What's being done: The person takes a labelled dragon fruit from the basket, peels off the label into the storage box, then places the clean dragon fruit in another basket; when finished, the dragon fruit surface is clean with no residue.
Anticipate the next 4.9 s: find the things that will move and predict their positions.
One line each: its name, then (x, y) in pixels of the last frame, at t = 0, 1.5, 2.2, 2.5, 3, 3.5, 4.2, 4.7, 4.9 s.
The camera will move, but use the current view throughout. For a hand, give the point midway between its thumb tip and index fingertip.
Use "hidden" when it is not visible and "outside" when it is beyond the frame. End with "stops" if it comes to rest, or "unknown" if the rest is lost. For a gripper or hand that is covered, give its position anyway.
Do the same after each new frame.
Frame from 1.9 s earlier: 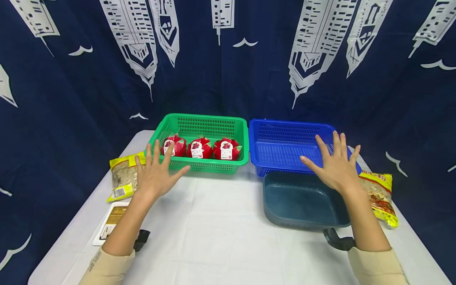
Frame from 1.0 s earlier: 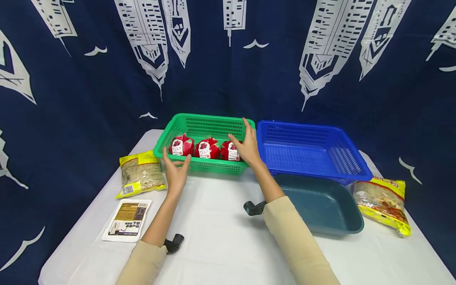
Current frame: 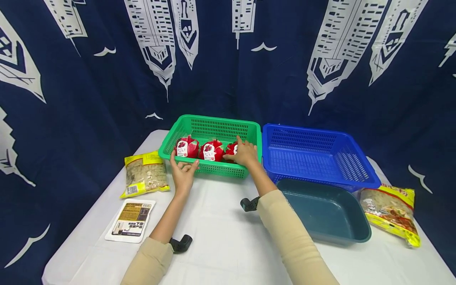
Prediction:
red dragon fruit: (234, 151) (245, 166) (229, 215) (227, 207) (233, 202) (231, 198) stops
white fruit label sticker: (236, 149) (255, 175) (236, 218) (234, 210) (240, 205) (241, 199) stops
left hand: (190, 155) (191, 155) (191, 155) (191, 155) (191, 155) (207, 159) (241, 195) stops
right hand: (235, 145) (246, 163) (227, 216) (232, 205) (245, 200) (243, 199) (253, 192) stops

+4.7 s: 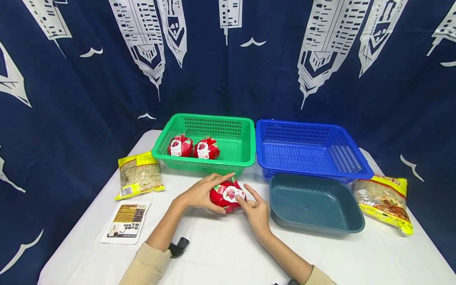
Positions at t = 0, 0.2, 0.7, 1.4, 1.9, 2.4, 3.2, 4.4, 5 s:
red dragon fruit: (226, 196) (226, 195) (225, 195) (227, 194) (227, 195) (227, 195) (229, 195) (258, 164) (292, 127)
white fruit label sticker: (234, 195) (234, 195) (232, 194) (293, 196) (289, 203) stops
left hand: (235, 193) (235, 192) (234, 192) (234, 190) (234, 191) (234, 191) (235, 191) (259, 163) (294, 124)
right hand: (245, 190) (247, 192) (247, 194) (302, 187) (293, 195) (293, 198) (291, 202) (360, 164) (360, 165)

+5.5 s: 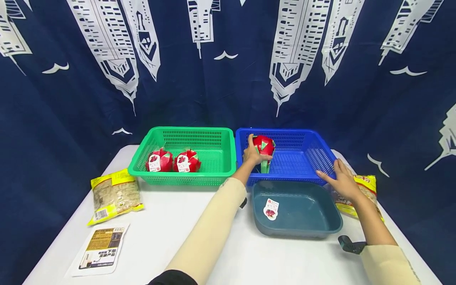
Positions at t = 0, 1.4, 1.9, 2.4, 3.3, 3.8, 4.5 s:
red dragon fruit: (263, 148) (295, 146) (296, 153) (293, 156) stops
red dragon fruit: (187, 162) (187, 162) (187, 162) (187, 162) (187, 162) (183, 161) (187, 152)
white fruit label sticker: (183, 163) (183, 163) (183, 163) (183, 163) (183, 163) (181, 161) (184, 151)
left hand: (267, 144) (296, 145) (297, 151) (298, 142) (155, 160) (162, 169) (162, 168)

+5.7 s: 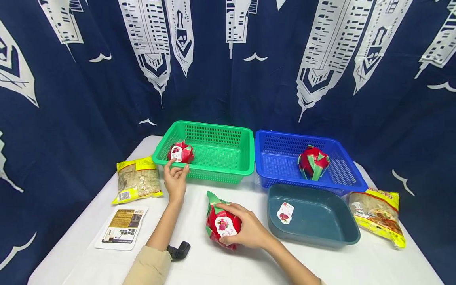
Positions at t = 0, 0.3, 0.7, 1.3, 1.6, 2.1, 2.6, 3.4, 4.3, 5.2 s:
red dragon fruit: (224, 222) (223, 211) (219, 208) (217, 207) (219, 206) stops
white fruit label sticker: (225, 227) (228, 216) (229, 210) (229, 206) (228, 206) (228, 204) (228, 203) (227, 203) (308, 216) (298, 215)
left hand: (186, 162) (187, 162) (187, 161) (221, 179) (228, 202) stops
right hand: (224, 221) (238, 206) (236, 205) (236, 203) (237, 202) (240, 200) (241, 202) (242, 202) (313, 204) (300, 213)

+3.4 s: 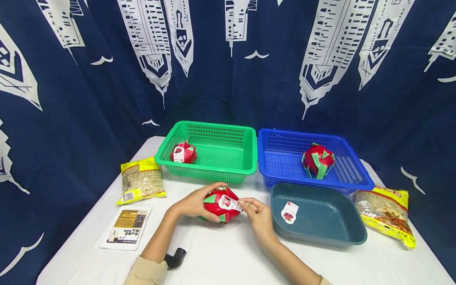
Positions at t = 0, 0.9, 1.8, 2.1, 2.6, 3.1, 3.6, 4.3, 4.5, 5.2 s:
red dragon fruit: (222, 204) (224, 203) (223, 202) (223, 202) (223, 202) (222, 203) (219, 206) (258, 156) (284, 121) (287, 142)
white fruit label sticker: (229, 203) (312, 216) (302, 215) stops
left hand: (228, 202) (230, 201) (229, 200) (228, 199) (228, 199) (226, 202) (219, 204) (255, 155) (285, 124) (293, 143)
right hand: (244, 202) (317, 204) (304, 213) (306, 211) (305, 215) (309, 209) (351, 169) (361, 173) stops

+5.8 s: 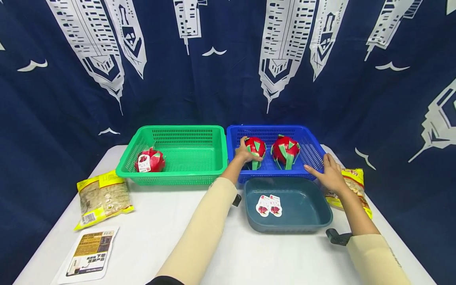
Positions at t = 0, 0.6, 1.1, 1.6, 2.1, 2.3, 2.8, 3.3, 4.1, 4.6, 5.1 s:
red dragon fruit: (255, 145) (256, 151) (252, 154) stops
red dragon fruit: (150, 162) (150, 162) (150, 162) (150, 162) (150, 162) (150, 162) (144, 161) (148, 161) (148, 162) (155, 151) (194, 170)

